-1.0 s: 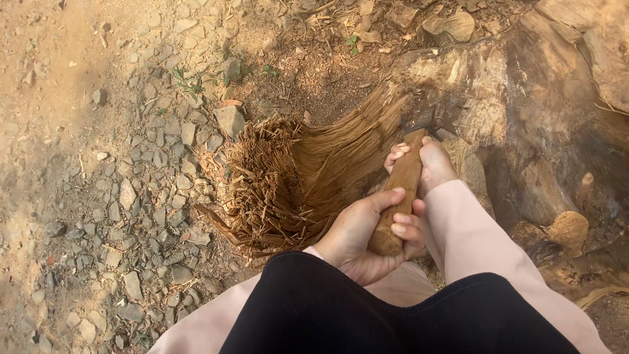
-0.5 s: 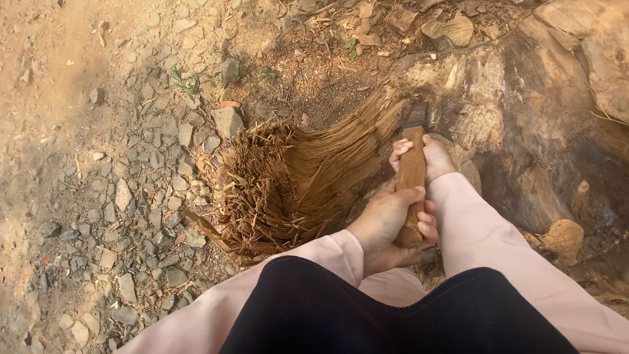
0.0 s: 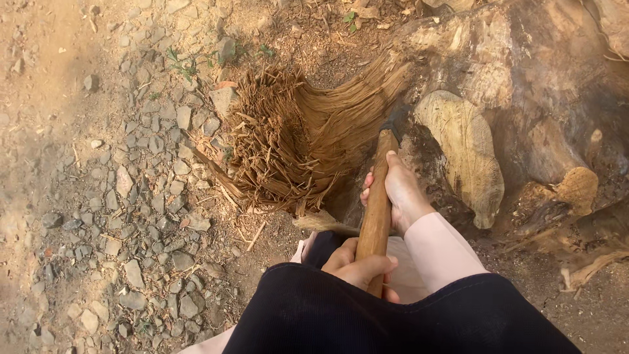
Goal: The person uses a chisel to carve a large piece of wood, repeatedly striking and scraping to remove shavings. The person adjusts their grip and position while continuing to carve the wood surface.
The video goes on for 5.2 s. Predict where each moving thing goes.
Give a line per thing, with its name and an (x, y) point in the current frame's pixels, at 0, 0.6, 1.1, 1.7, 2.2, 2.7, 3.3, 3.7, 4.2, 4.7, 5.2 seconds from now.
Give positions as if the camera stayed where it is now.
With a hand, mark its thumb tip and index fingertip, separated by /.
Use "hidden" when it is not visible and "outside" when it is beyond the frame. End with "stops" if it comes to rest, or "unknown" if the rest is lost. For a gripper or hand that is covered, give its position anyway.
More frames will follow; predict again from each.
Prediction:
wooden-handled chisel: (378, 202) (370, 214) (346, 158) (341, 177) (343, 172) (343, 143) (349, 156) (413, 166) (388, 191) (408, 140) (391, 167)
left hand: (393, 254)/(382, 244) (354, 220)/(382, 244) (332, 152)/(356, 168) (322, 173)/(345, 194) (335, 155)/(363, 174) (340, 150)/(361, 166) (343, 158)/(370, 174) (404, 201)/(397, 210) (387, 233)/(384, 237) (401, 152)/(416, 171) (379, 162)/(402, 180)
right hand: (394, 151)/(378, 166) (394, 142)/(380, 151) (396, 104)/(375, 115) (399, 115)/(376, 125) (398, 107)/(379, 115) (402, 103)/(390, 109) (403, 110)/(389, 118) (427, 125)/(399, 134) (398, 152)/(385, 164) (412, 102)/(404, 112) (415, 115)/(393, 128)

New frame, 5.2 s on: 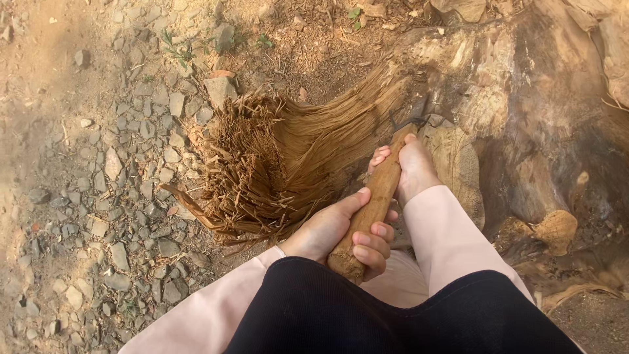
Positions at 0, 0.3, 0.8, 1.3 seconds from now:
wooden-handled chisel: (380, 189) (390, 193) (393, 177) (402, 180)
left hand: (367, 189)/(387, 212) (378, 184)/(402, 209) (386, 181)/(406, 207) (390, 183)/(412, 207)
right hand: (411, 133)/(388, 145) (416, 130)/(393, 139) (419, 128)/(400, 139) (423, 124)/(404, 135)

